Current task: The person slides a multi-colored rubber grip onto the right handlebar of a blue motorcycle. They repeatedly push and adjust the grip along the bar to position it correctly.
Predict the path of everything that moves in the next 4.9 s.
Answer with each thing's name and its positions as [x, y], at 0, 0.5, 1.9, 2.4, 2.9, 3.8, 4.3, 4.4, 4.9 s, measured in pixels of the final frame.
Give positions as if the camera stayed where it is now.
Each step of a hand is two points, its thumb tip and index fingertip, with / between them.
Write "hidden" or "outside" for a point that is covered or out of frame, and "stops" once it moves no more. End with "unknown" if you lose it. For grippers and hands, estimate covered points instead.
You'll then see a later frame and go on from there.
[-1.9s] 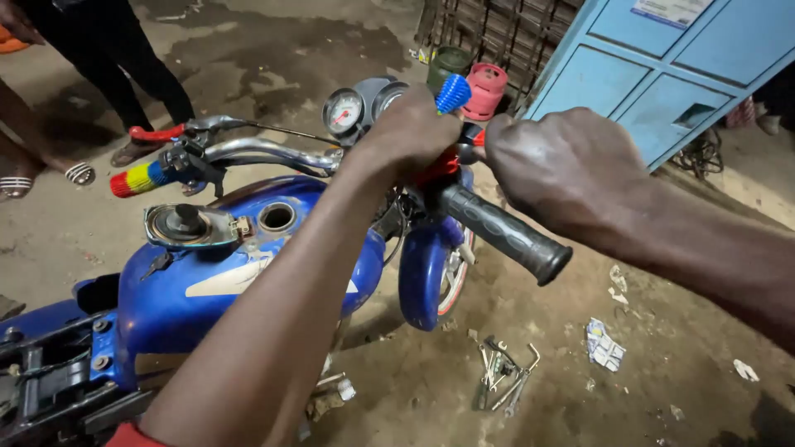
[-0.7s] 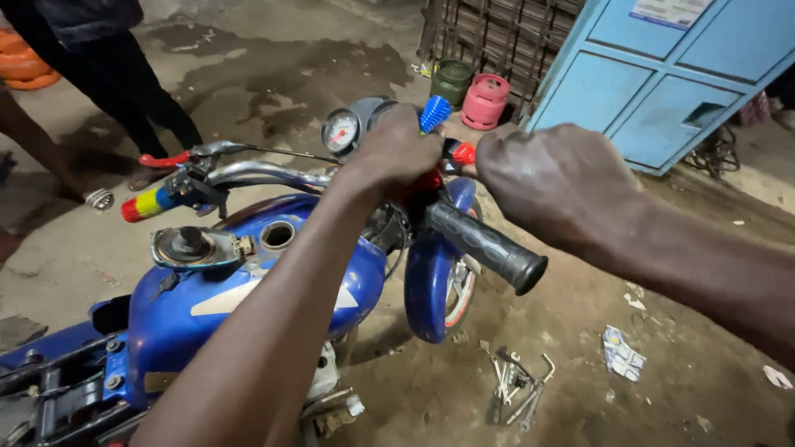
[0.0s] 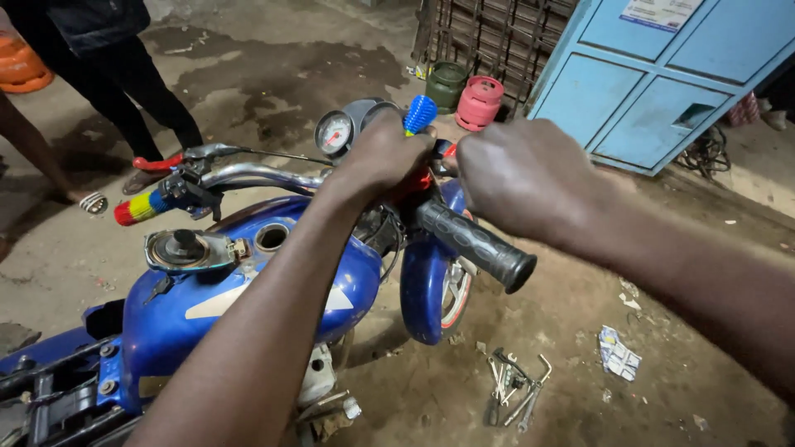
blue, yellow and red rubber grip: [415, 142] [415, 143] [379, 201] [453, 344] [477, 378] [565, 361] [554, 341] [553, 332] [561, 317]
red brake lever cover: [452, 151] hidden [563, 158] [512, 214] stops
left hand: [431, 146]/[424, 141] [432, 144]/[421, 142] [363, 153]/[379, 164] [488, 293]/[476, 301] outside/[486, 327] [506, 310]/[535, 274] [514, 286]/[544, 261] [510, 284]/[542, 257] [522, 309]/[539, 263]
right hand: [468, 176]/[502, 193] [447, 151]/[487, 182] [450, 131]/[465, 139] [544, 271]/[518, 211] [469, 358]/[467, 326] [518, 347]/[535, 315] [526, 327]/[567, 287] [537, 314]/[558, 282] [542, 295]/[543, 271]

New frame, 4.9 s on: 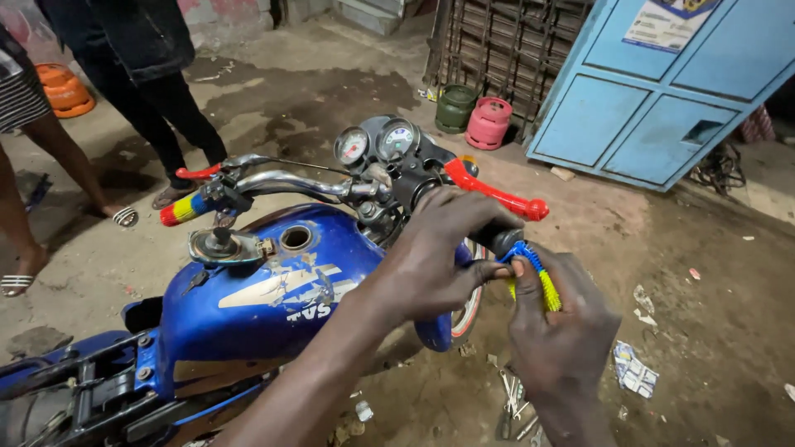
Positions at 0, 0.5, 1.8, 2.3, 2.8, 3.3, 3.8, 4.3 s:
blue, yellow and red rubber grip: [537, 278] [529, 305] [537, 260] [537, 274] [535, 277] [521, 265] [553, 272] [551, 279]
left hand: [505, 270]/[516, 230] [512, 264]/[518, 223] [515, 225]/[522, 226] [522, 228]/[507, 247] [522, 227]/[490, 248] [520, 227]/[500, 247] [522, 229]/[502, 249] [520, 230]/[508, 248]
right hand: [521, 259]/[523, 242] [532, 277]/[511, 271] [526, 244]/[537, 240] [509, 273]/[543, 240] [517, 265]/[531, 255] [515, 262]/[527, 247] [532, 279]/[545, 237] [507, 301]/[522, 253]

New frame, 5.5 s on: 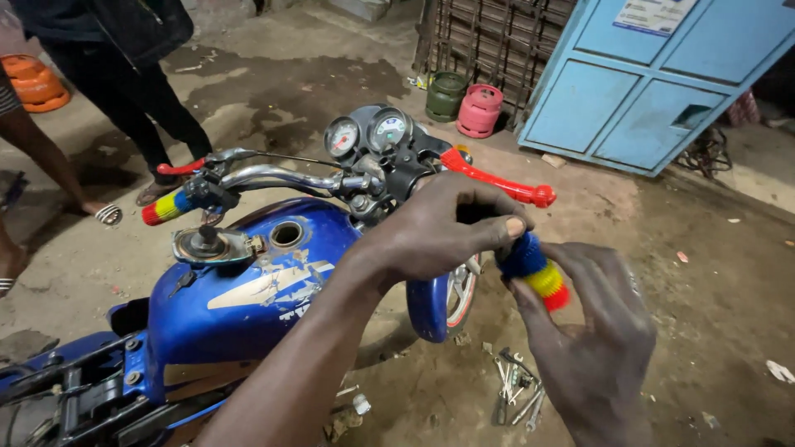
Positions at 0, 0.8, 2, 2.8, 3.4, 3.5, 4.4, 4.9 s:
blue, yellow and red rubber grip: [538, 274] [543, 289] [518, 275] [508, 251] [523, 268] [518, 276] [523, 302] [514, 312]
left hand: [521, 228]/[527, 231] [522, 228]/[528, 240] [518, 223]/[519, 239] [487, 207]/[507, 222] [498, 251]/[518, 211] [500, 250]/[521, 213] [487, 272]/[523, 224] [505, 267]/[518, 222]
right hand: [518, 278]/[541, 245] [521, 275]/[535, 254] [495, 257]/[531, 249] [501, 238]/[516, 208] [499, 251]/[520, 210] [495, 255]/[523, 222] [513, 273]/[525, 270] [530, 285]/[523, 264]

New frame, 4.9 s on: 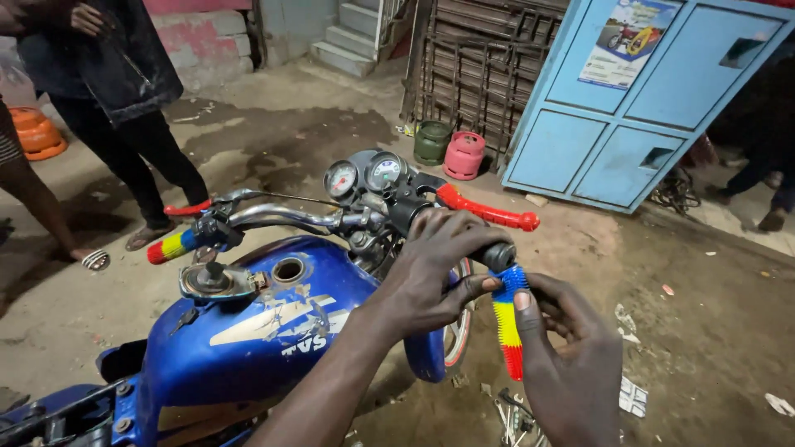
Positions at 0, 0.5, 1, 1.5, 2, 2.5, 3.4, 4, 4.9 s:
blue, yellow and red rubber grip: [509, 322] [534, 309] [522, 310] [530, 318] [525, 320] [538, 299] [514, 289] [508, 278] [537, 316]
left hand: [499, 280]/[507, 241] [504, 283]/[513, 245] [516, 289]/[507, 244] [513, 279]/[496, 237] [519, 285]/[504, 239] [523, 275]/[503, 240] [495, 240]/[510, 246] [485, 237]/[510, 243] [522, 297]/[514, 245]
right hand: [522, 295]/[515, 278] [510, 300]/[521, 284] [541, 287]/[526, 277] [554, 284]/[529, 283] [523, 280]/[515, 254] [523, 293]/[511, 287] [498, 278]/[519, 254] [485, 267]/[503, 263] [522, 297]/[518, 279]

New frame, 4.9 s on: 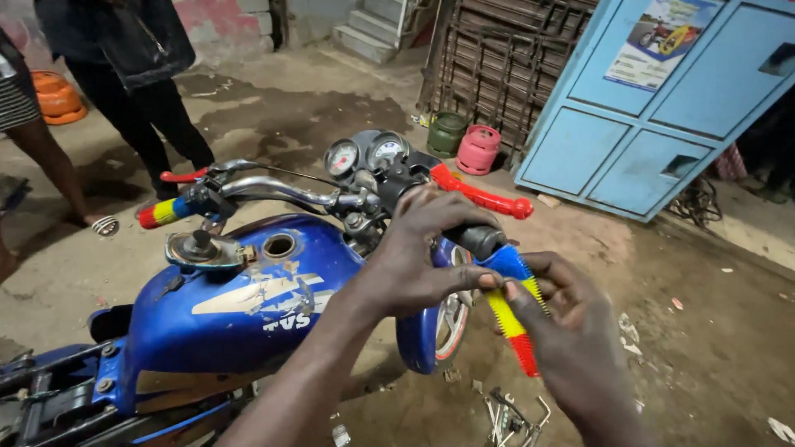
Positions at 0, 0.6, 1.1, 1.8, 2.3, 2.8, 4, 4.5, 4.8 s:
blue, yellow and red rubber grip: [515, 308] [517, 295] [501, 279] [489, 316] [505, 319] [468, 315] [562, 250] [564, 271] [558, 283]
left hand: [499, 285]/[498, 230] [466, 245]/[491, 229] [467, 239]/[493, 228] [482, 270]/[491, 218] [485, 264]/[502, 219] [485, 263]/[499, 224] [489, 262]/[498, 231] [490, 247]/[491, 236] [481, 246]/[488, 241]
right hand: [503, 287]/[501, 268] [490, 278]/[515, 267] [488, 261]/[492, 269] [506, 268]/[497, 237] [506, 266]/[504, 256] [502, 278]/[505, 269] [528, 256]/[508, 229] [536, 261]/[499, 248] [524, 273]/[499, 244]

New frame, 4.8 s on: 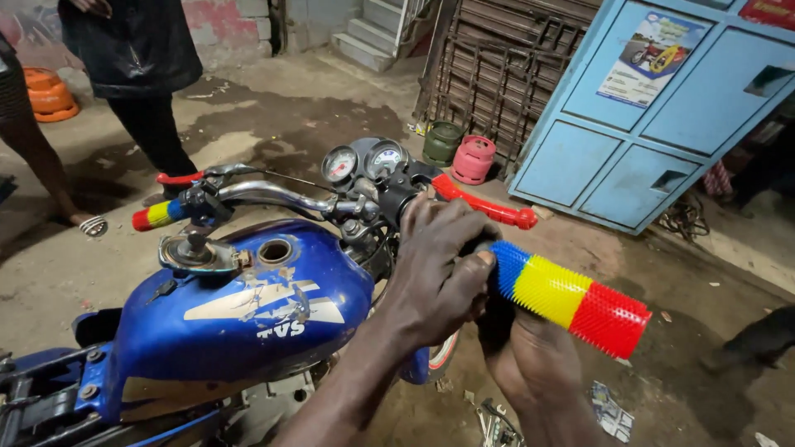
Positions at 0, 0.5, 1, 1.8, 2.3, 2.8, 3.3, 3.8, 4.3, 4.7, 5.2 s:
blue, yellow and red rubber grip: [559, 294] [554, 331] [469, 362] [532, 319] [541, 309] [533, 273] [517, 292] [507, 295] [496, 282] [498, 276] [496, 286]
left hand: [485, 256]/[490, 251] [474, 285]/[493, 254] [468, 294]/[484, 308] [524, 286]/[486, 280] [505, 295]/[459, 289] [483, 233]/[483, 249] [487, 238]/[488, 242] [487, 228]/[502, 239] [471, 221]/[471, 231] [468, 220]/[474, 232] [471, 267]/[483, 225]
right hand: [524, 284]/[499, 254] [514, 303]/[505, 289] [491, 300]/[501, 304] [515, 335]/[536, 276] [527, 311]/[533, 279] [513, 275]/[511, 253] [503, 293]/[510, 259] [495, 284]/[516, 261] [474, 266]/[507, 233] [476, 260]/[498, 237] [476, 263]/[489, 250]

